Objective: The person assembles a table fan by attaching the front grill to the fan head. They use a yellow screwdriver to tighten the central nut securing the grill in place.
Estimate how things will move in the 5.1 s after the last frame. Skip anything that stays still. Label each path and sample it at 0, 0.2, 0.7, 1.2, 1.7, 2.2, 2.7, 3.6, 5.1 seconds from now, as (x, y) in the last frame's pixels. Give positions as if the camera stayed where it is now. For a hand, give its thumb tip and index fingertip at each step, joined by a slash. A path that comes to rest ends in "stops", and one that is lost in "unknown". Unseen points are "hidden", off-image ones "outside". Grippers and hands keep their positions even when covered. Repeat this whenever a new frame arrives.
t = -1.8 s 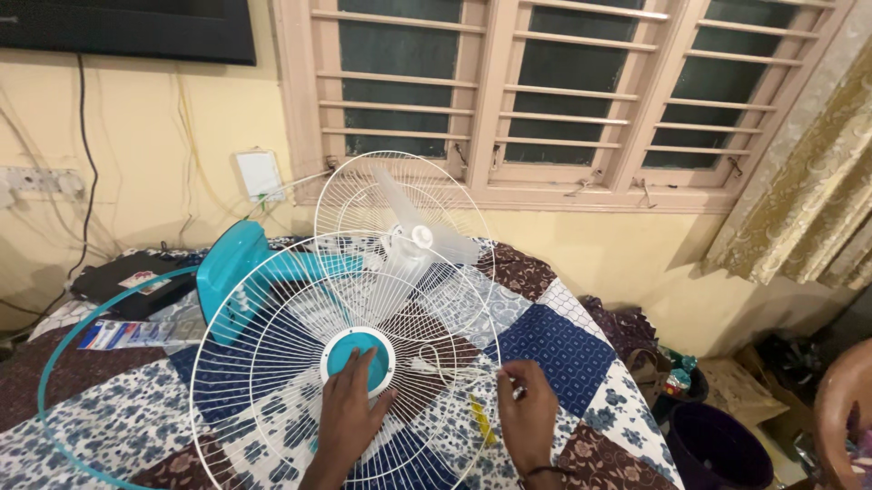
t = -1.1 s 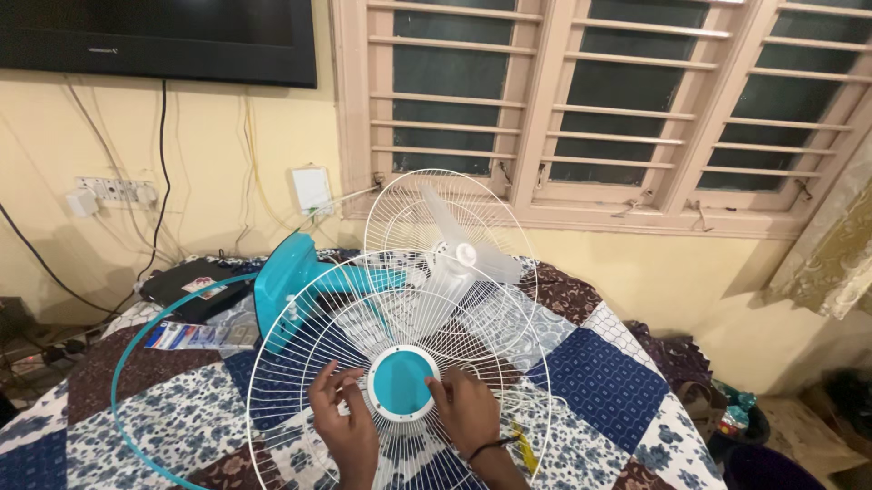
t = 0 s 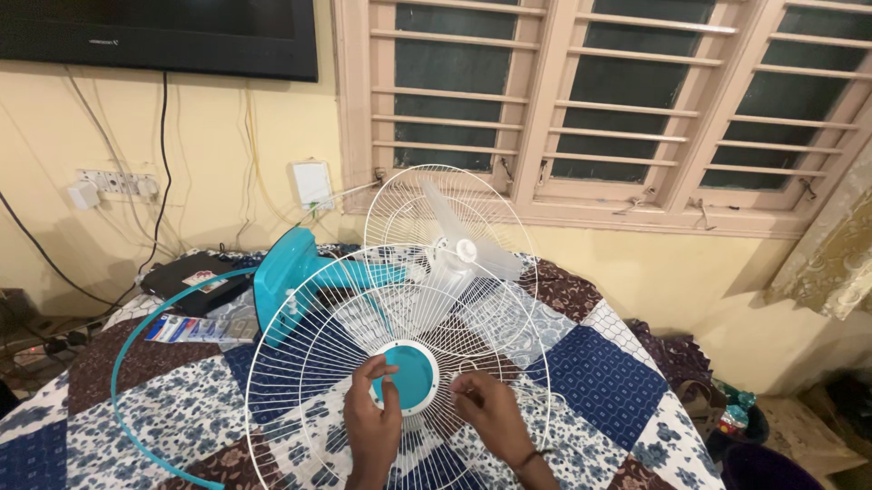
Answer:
left hand: (388, 380)/(379, 359) (385, 378)/(372, 353) (401, 375)/(390, 345) (442, 427)/(440, 382) (465, 425)/(445, 371) (474, 425)/(453, 374) (473, 423)/(453, 374) (453, 419)/(428, 366) (434, 420)/(439, 375)
right hand: (456, 401)/(453, 392) (465, 418)/(464, 410) (445, 447)/(443, 435) (454, 449)/(454, 435) (546, 409)/(547, 402) (564, 432)/(569, 431) (547, 436)/(536, 431) (494, 411)/(494, 404) (521, 461)/(528, 443)

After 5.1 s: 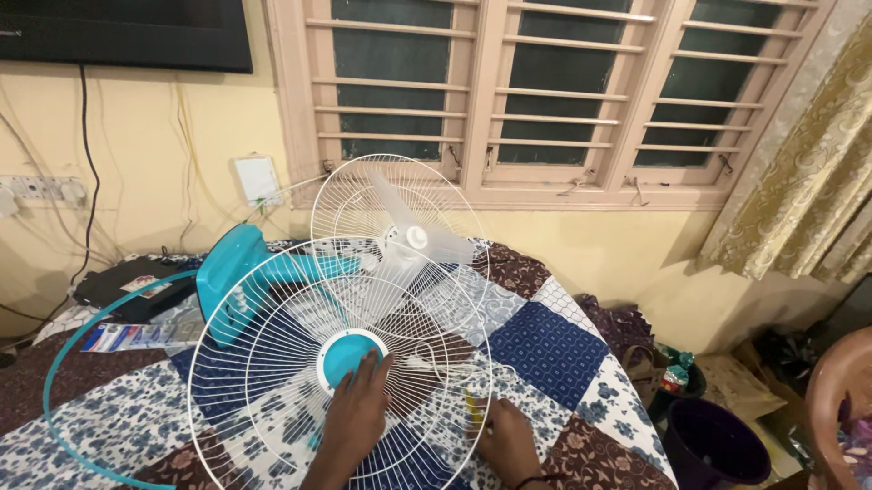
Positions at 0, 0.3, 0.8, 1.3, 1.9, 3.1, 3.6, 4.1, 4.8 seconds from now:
small yellow screwdriver: (474, 407) (501, 397) (449, 376) (398, 375) (411, 370) (382, 363) (364, 359) (350, 366) (346, 374)
left hand: (387, 397)/(389, 354) (387, 396)/(385, 349) (392, 395)/(377, 341) (332, 357)/(327, 333) (362, 429)/(331, 348) (324, 388)/(305, 331) (338, 411)/(330, 337) (307, 379)/(307, 338) (259, 360)/(263, 343)
right hand: (472, 426)/(478, 410) (508, 402)/(506, 399) (470, 373)/(466, 370) (418, 371)/(415, 367) (428, 365)/(429, 353) (389, 349)/(399, 332) (372, 350)/(381, 331) (358, 361)/(364, 340) (353, 369)/(358, 349)

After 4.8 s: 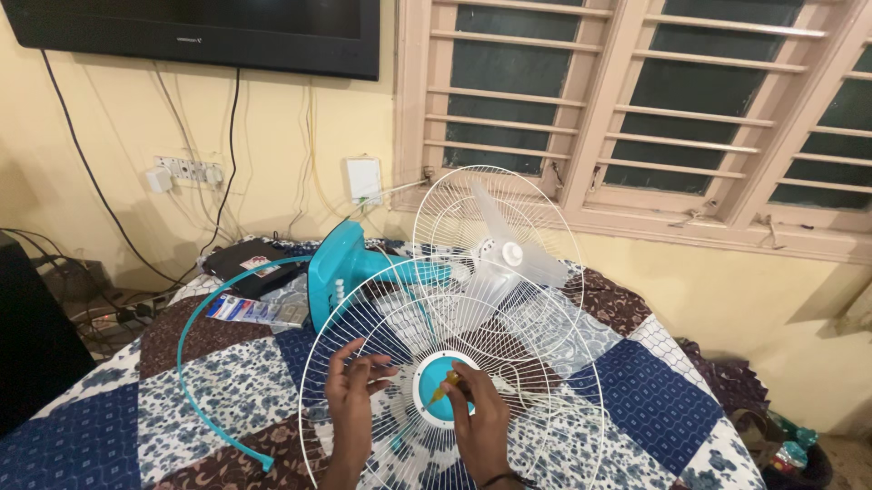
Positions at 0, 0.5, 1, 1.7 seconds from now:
left hand: (361, 358)/(365, 342) (380, 370)/(376, 342) (434, 409)/(439, 392) (422, 406)/(428, 363)
right hand: (449, 385)/(456, 365) (443, 392)/(441, 374) (456, 403)/(454, 366) (444, 399)/(445, 377)

